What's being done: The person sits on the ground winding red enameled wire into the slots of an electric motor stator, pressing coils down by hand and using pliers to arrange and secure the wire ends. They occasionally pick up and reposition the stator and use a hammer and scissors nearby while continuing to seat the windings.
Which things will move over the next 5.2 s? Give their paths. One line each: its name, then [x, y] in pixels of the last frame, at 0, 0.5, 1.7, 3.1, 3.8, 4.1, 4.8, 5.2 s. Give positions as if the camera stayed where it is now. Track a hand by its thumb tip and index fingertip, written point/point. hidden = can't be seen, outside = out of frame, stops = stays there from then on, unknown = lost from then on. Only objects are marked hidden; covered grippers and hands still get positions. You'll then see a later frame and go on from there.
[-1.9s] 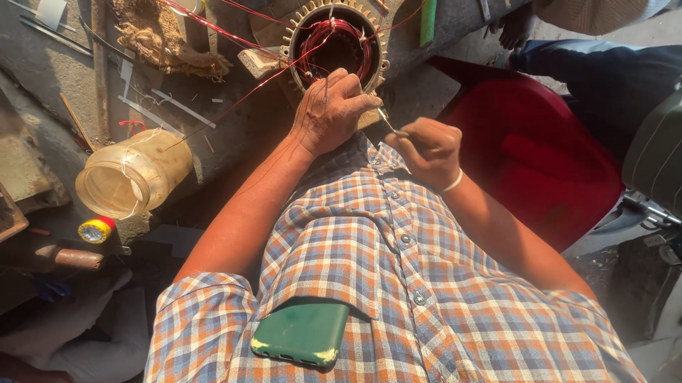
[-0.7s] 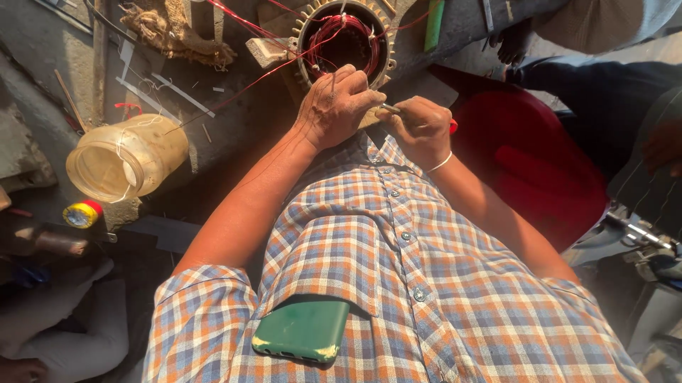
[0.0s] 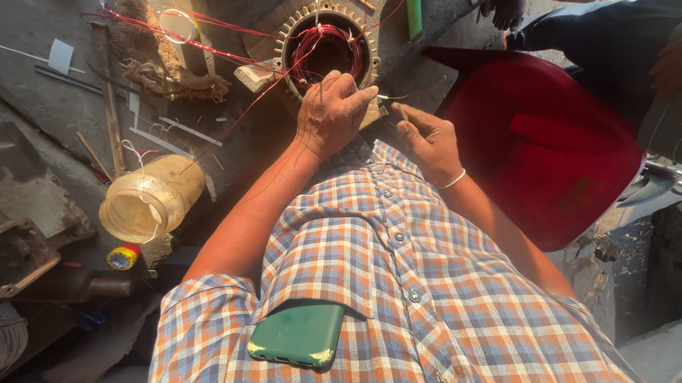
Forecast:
red-handled scissors: [410, 122] [395, 111] [424, 125] [466, 88] [381, 131] [421, 122] [449, 92] [408, 129]
red wire lead with white sleeve: [392, 98] [389, 95] [402, 108] [383, 101] [378, 112] [377, 117] [370, 120] [363, 115]
left hand: [367, 99]/[374, 92] [367, 101]/[374, 92] [369, 102]/[373, 101] [352, 102]/[354, 101] [357, 102]/[356, 100] [357, 104]/[362, 104] [357, 107]/[361, 108] [352, 108]/[357, 106]
right hand: [400, 124]/[398, 107] [399, 106]/[398, 83] [407, 127]/[406, 98] [401, 111]/[392, 85] [365, 108]/[375, 106] [361, 129]/[370, 119] [379, 135]/[387, 125] [363, 126]/[373, 120]

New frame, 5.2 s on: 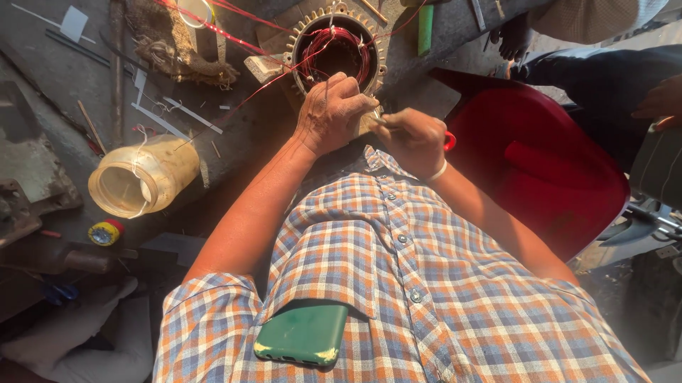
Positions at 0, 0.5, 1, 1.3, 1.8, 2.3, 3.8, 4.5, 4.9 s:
red-handled scissors: [421, 133] [423, 134] [420, 136] [432, 137] [455, 75] [437, 137] [456, 145] [456, 130] [433, 117]
red wire lead with white sleeve: [377, 115] [404, 110] [415, 98] [419, 102] [376, 119] [404, 105] [379, 138] [380, 113] [362, 124]
left hand: [367, 107]/[372, 105] [374, 104]/[377, 102] [381, 100]/[384, 97] [385, 102]/[386, 100] [374, 107]/[374, 109] [375, 105]/[375, 102] [367, 110]/[377, 109] [359, 112]/[367, 106] [355, 121]/[364, 117]
right hand: [376, 126]/[386, 120] [409, 134]/[412, 130] [413, 109]/[416, 90] [415, 119]/[422, 94] [392, 124]/[375, 110] [414, 116]/[417, 105] [381, 153]/[389, 143] [387, 124]/[384, 105] [370, 131]/[361, 113]

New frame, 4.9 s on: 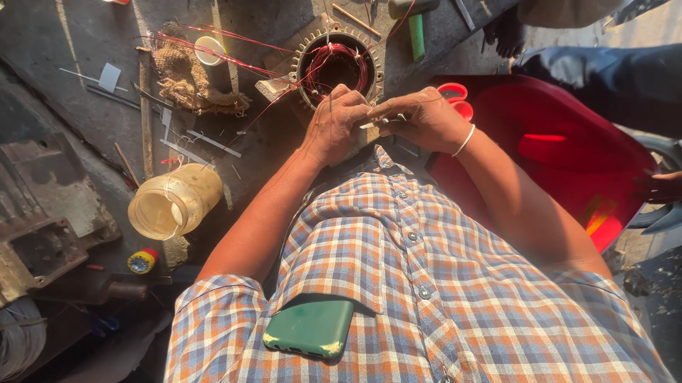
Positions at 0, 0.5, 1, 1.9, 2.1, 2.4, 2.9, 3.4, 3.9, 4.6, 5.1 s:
red-handled scissors: [442, 105] [442, 82] outside outside outside outside outside outside [403, 22] outside outside
red wire lead with white sleeve: [373, 124] [395, 91] [345, 118] hidden hidden hidden hidden hidden hidden hidden hidden
red wire lead with white sleeve: hidden hidden hidden hidden hidden [350, 12] [349, 39] [363, 39] [365, 34] [361, 35] [356, 40]
left hand: [366, 123]/[374, 118] [374, 112]/[376, 110] [357, 120]/[350, 118] [333, 36]/[314, 32] [335, 36]/[319, 17] [338, 46]/[340, 28] [351, 47]/[342, 28] [342, 48]/[346, 33] [341, 48]/[345, 32] [341, 49]/[345, 32] [332, 54]/[340, 33]
right hand: [382, 129]/[371, 113] [415, 98]/[409, 78] [403, 55]/[384, 47] outside outside [366, 13]/[360, 1] [364, 50]/[355, 31] [379, 48]/[380, 28] [371, 47]/[382, 37] [382, 39]/[383, 5] [377, 45]/[375, 10]

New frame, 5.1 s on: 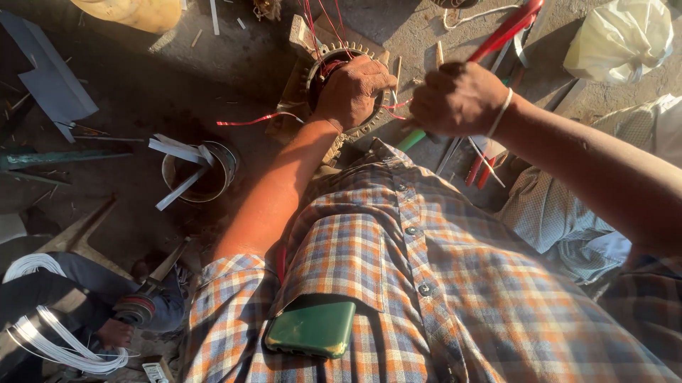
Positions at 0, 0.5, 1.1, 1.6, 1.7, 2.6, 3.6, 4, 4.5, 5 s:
red-handled scissors: [490, 48] [456, 104] [451, 122] [447, 111] [439, 120] [439, 128] [501, 82] [500, 55] [507, 58] [452, 137]
red wire lead with white sleeve: [394, 100] [392, 97] [412, 92] [424, 93] [423, 95] [432, 91] [414, 89] [404, 87] [406, 86] [432, 78]
left hand: [373, 86]/[393, 83] [373, 90]/[390, 85] [394, 88]/[406, 80] [402, 94]/[413, 83] [404, 94]/[415, 83] [407, 95]/[423, 79] [399, 82]/[415, 78] [397, 85]/[412, 74] [386, 84]/[406, 73] [398, 85]/[411, 75]
right hand: [399, 120]/[424, 104] [389, 112]/[401, 108] [430, 123]/[428, 113] [431, 108]/[437, 86] [430, 110]/[436, 90] [446, 99]/[436, 87] [430, 98]/[422, 82] [423, 90]/[410, 78] [421, 86]/[405, 75] [441, 87]/[443, 79]

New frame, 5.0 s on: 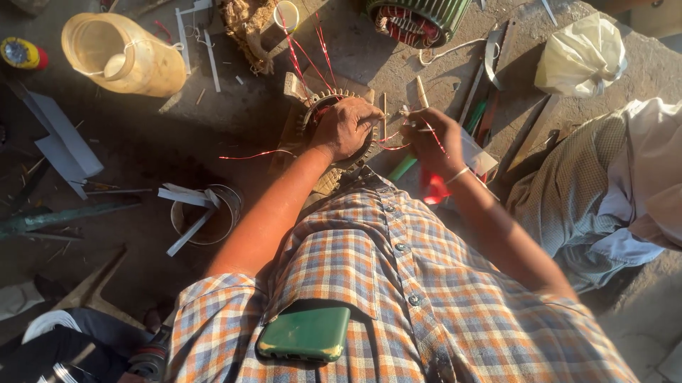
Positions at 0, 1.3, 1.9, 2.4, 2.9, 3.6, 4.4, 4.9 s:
red-handled scissors: [426, 165] [460, 121] [442, 159] [415, 157] [408, 162] [451, 133] [410, 171] [402, 176]
red wire lead with white sleeve: [400, 115] [388, 142] [389, 140] [384, 130] [391, 127] [382, 131] [387, 122] [386, 134]
left hand: [370, 125]/[380, 115] [375, 130]/[384, 128] [369, 131]/[379, 125] [364, 132]/[374, 122] [369, 132]/[376, 122] [367, 124]/[378, 121] [360, 123]/[373, 115] [369, 124]/[376, 121]
right hand: [409, 122]/[410, 114] [400, 158]/[396, 154] [393, 153]/[403, 146] [411, 150]/[406, 147] [407, 134]/[406, 121] [396, 146]/[391, 130] [390, 132]/[397, 123] [385, 135]/[393, 139]

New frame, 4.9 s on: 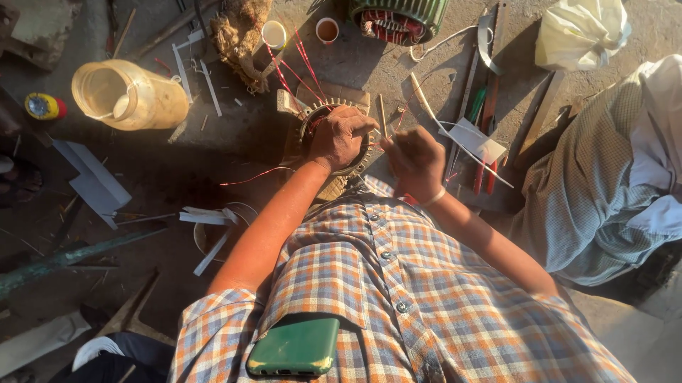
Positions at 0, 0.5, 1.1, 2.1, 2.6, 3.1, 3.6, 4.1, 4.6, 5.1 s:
red-handled scissors: [405, 176] [462, 175] [450, 158] [454, 205] [423, 178] [415, 172] [449, 150] [453, 143] hidden hidden
long white insulation sleeve: [448, 134] [448, 134] [448, 134] [447, 131] [471, 138] [471, 138] [480, 138] [480, 138] hidden hidden
short white sleeve piece: hidden hidden hidden hidden hidden hidden hidden hidden [263, 169] [259, 196]
left hand: [367, 128]/[374, 124] [357, 131]/[368, 128] [368, 190]/[370, 184] [400, 105]/[399, 100] [406, 144]/[406, 138] [398, 150]/[395, 138] [396, 158]/[402, 153] [334, 161]/[339, 153] [282, 170]/[274, 165] [272, 191]/[264, 189]
right hand: [384, 138]/[392, 140] [446, 146]/[443, 138] [441, 180]/[451, 177] [462, 225]/[448, 215] [428, 193]/[414, 190] [424, 185]/[411, 184] [439, 157]/[433, 155] [363, 147]/[352, 137] [296, 156]/[285, 154] [294, 187]/[286, 183]

